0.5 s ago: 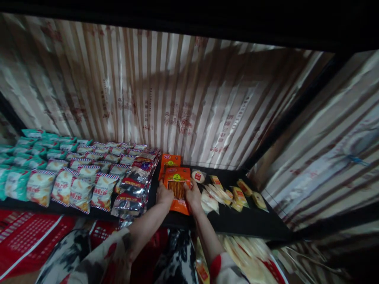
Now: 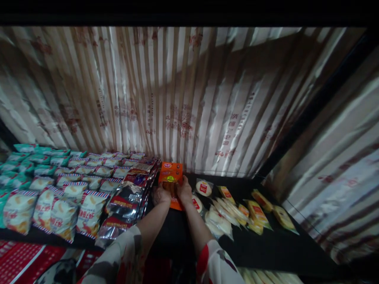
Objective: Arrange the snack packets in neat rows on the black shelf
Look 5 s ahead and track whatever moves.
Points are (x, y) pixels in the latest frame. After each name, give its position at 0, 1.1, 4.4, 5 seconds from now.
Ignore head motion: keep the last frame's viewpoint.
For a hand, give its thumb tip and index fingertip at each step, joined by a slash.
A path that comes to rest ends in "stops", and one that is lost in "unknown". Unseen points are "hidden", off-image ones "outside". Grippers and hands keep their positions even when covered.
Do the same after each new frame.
orange snack stick packet: (171, 186) (171, 182) (172, 178) (172, 178)
left hand: (166, 190)/(163, 183) (167, 190)/(164, 183) outside/(116, 278) outside
right hand: (179, 183)/(181, 176) (181, 185)/(179, 177) (127, 280)/(124, 273) outside

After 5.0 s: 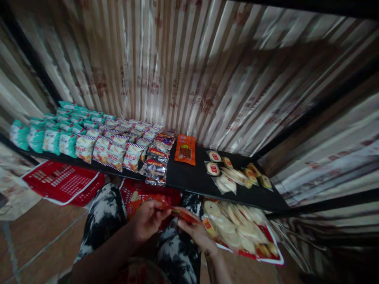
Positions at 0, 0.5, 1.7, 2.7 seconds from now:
orange snack stick packet: (184, 214) (193, 193) (186, 156) (186, 157)
left hand: (163, 207)/(166, 203) (176, 188)/(178, 193) (186, 177)/(188, 165) (185, 174)/(187, 166)
right hand: (179, 223)/(174, 209) (202, 194)/(197, 191) (193, 153)/(196, 150) (182, 151)/(187, 146)

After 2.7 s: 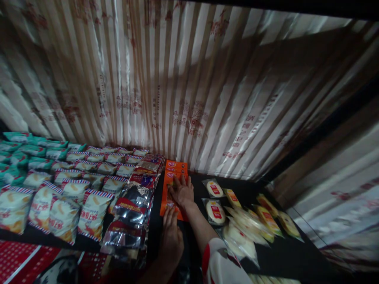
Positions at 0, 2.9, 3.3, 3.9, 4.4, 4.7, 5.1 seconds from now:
orange snack stick packet: hidden outside outside outside (187, 245) (177, 215) (176, 209)
right hand: (170, 186)/(175, 177) outside/(130, 281) outside outside (200, 231)/(195, 227) (189, 204)/(185, 204) (186, 199)/(188, 197)

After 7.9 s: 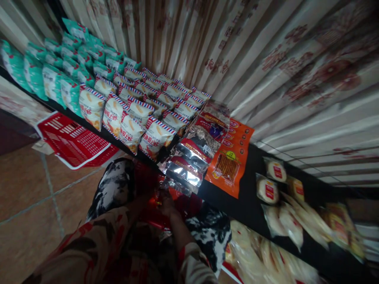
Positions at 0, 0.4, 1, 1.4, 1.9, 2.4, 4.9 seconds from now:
orange snack stick packet: (157, 202) (156, 207) (183, 267) (228, 274) (237, 207) (233, 181) (231, 179)
right hand: (158, 207)/(157, 193) (164, 204)/(156, 198) (203, 260)/(193, 243) (257, 268)/(240, 238) (254, 206)/(259, 192) (248, 180)/(250, 170) unknown

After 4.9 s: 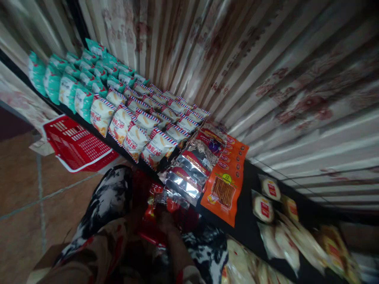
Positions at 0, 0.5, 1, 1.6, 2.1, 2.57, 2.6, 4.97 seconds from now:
orange snack stick packet: hidden (158, 207) (163, 232) outside (238, 256) (239, 219) (239, 218) (225, 201)

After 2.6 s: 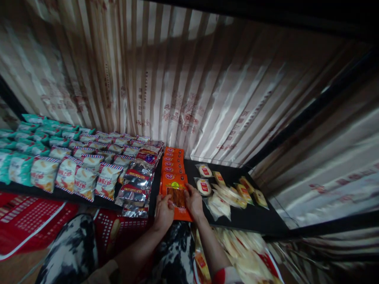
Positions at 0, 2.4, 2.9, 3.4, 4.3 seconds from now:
orange snack stick packet: (176, 198) (167, 192) stops
orange snack stick packet: hidden (130, 243) (126, 246) (120, 251) (166, 247)
right hand: (186, 190)/(186, 183) (135, 250)/(131, 245) unknown

